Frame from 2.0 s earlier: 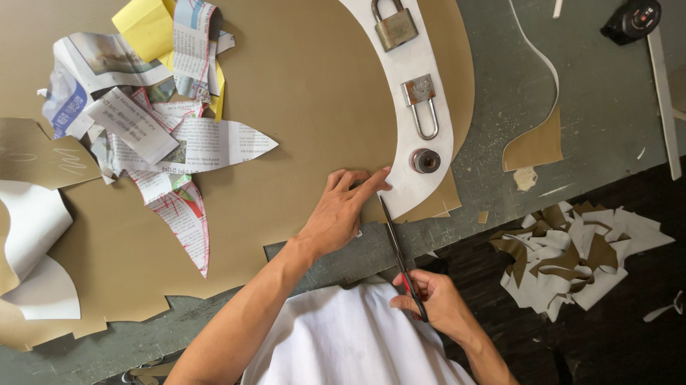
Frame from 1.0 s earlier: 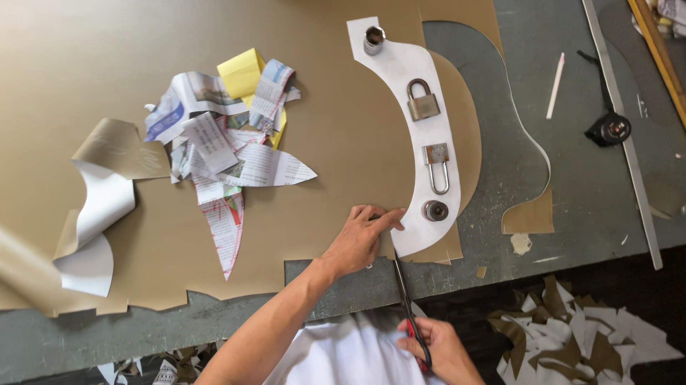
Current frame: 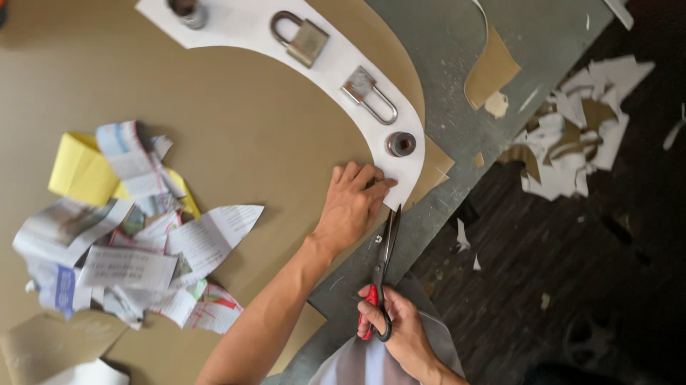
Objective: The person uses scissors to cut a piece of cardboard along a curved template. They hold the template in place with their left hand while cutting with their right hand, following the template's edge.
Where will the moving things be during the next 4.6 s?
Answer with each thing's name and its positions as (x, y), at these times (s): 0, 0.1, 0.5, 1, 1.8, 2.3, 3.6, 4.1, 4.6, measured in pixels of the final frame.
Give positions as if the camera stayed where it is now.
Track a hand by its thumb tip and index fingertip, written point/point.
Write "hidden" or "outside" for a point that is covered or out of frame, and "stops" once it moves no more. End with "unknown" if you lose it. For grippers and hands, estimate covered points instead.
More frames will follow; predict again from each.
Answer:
scissors with red and black handles: (381, 273) (378, 272) (376, 268) (373, 265) (371, 266) (371, 267) (379, 254) (389, 248) (395, 243)
left hand: (381, 198)/(395, 185) (388, 200)/(393, 187) (390, 203)/(394, 187) (389, 204)/(395, 188) (390, 207)/(395, 187) stops
right hand: (363, 306)/(361, 301) (354, 302)/(355, 296) (350, 291)/(352, 286) (344, 286)/(348, 286) (340, 286)/(345, 286) (338, 286)/(345, 289) (351, 276)/(352, 277) (360, 272)/(365, 274) (371, 269)/(374, 270)

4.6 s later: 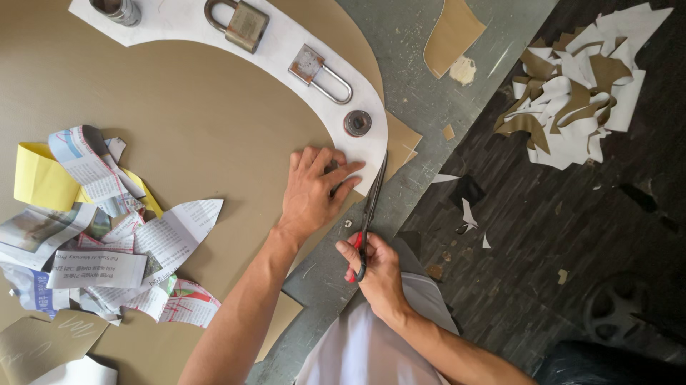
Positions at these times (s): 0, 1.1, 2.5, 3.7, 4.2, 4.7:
scissors with red and black handles: (367, 219) (393, 202) (407, 165) (422, 160) (421, 147) (421, 163)
left hand: (358, 181)/(361, 166) (359, 182)/(366, 166) (364, 179)/(366, 162) (358, 174)/(359, 166) (356, 165)/(357, 160) (372, 125)/(359, 107)
right hand: (340, 246)/(347, 248) (372, 234)/(382, 233) (402, 203)/(407, 199) (422, 195)/(425, 191) (428, 183)/(429, 177) (425, 198)/(426, 192)

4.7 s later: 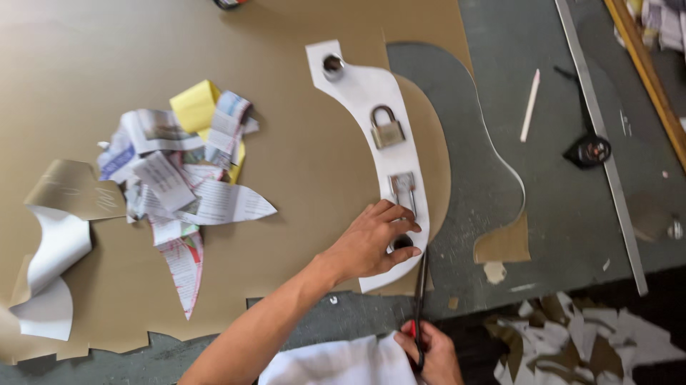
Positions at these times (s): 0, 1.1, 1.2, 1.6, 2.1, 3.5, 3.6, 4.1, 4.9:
scissors with red and black handles: (419, 310) (420, 301) (421, 298) (424, 293) (425, 292) (425, 292) (424, 292) (426, 293) (421, 297)
left hand: (413, 255)/(415, 236) (426, 219)/(425, 189) (420, 213)/(427, 175) (417, 221)/(419, 177) (403, 225)/(420, 178) (407, 224)/(421, 179) (407, 224)/(422, 179) (409, 223)/(421, 179) (406, 231)/(418, 179)
right hand: (400, 339)/(404, 335) (396, 328)/(402, 324) (396, 325)/(402, 321) (398, 319)/(406, 320) (400, 318)/(408, 318) (396, 313)/(406, 314) (396, 314)/(406, 314) (400, 317)/(408, 319) (394, 326)/(401, 324)

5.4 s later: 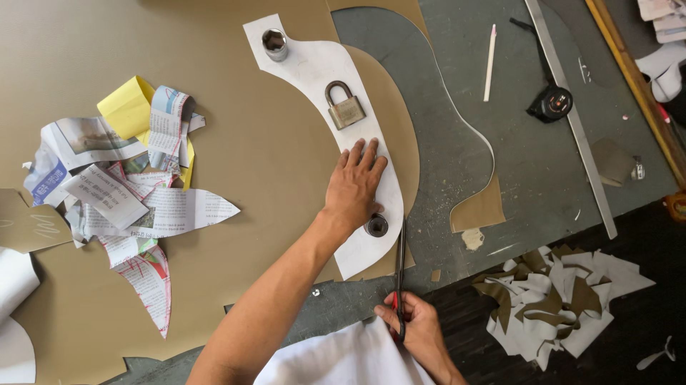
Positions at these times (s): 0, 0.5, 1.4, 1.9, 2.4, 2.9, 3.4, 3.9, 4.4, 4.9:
scissors with red and black handles: (400, 281) (401, 274) (404, 272) (410, 262) (414, 251) (415, 242) stops
left hand: (378, 214)/(381, 158) (378, 214)/(382, 157) (377, 214)/(383, 157) (376, 214)/(382, 158) (377, 206)/(388, 160) (383, 205)/(381, 154) (382, 135)/(374, 110) (371, 112)/(353, 86) (372, 111)/(357, 89) (374, 114)/(358, 89)
right hand: (377, 309)/(384, 306) (381, 304)/(386, 299) (385, 302)/(390, 298) (393, 294)/(399, 289) (400, 284)/(408, 278) (405, 278)/(413, 272) (406, 273)/(414, 268) stops

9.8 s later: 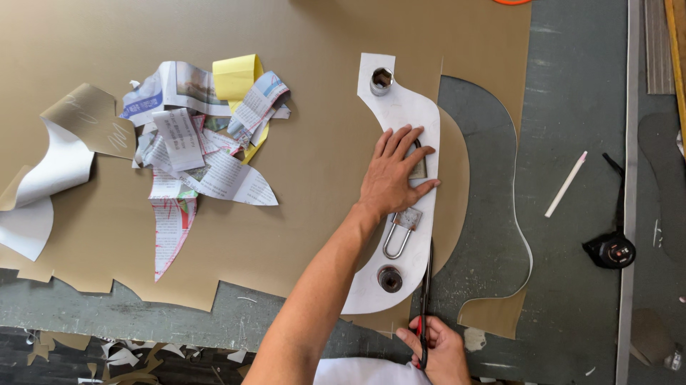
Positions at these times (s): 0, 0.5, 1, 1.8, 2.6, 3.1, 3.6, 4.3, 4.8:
scissors with red and black handles: (424, 304) (426, 297) (428, 278) (426, 276) (428, 262) (428, 260) (430, 245) (433, 218) (432, 208)
left hand: (436, 183)/(431, 152) (435, 185)/(429, 154) (433, 181)/(428, 153) (430, 181)/(426, 153) (428, 178)/(426, 153) (424, 178)/(425, 154) (423, 176)/(424, 152) (423, 175)/(422, 144) (429, 160)/(420, 138)
right hand: (400, 330)/(410, 329) (402, 325)/(411, 323) (405, 308)/(414, 306) (402, 305)/(409, 303) (405, 290)/(412, 290) (405, 289)/(411, 289) (407, 271)/(413, 274) (411, 244)/(418, 245) (411, 233)/(417, 234)

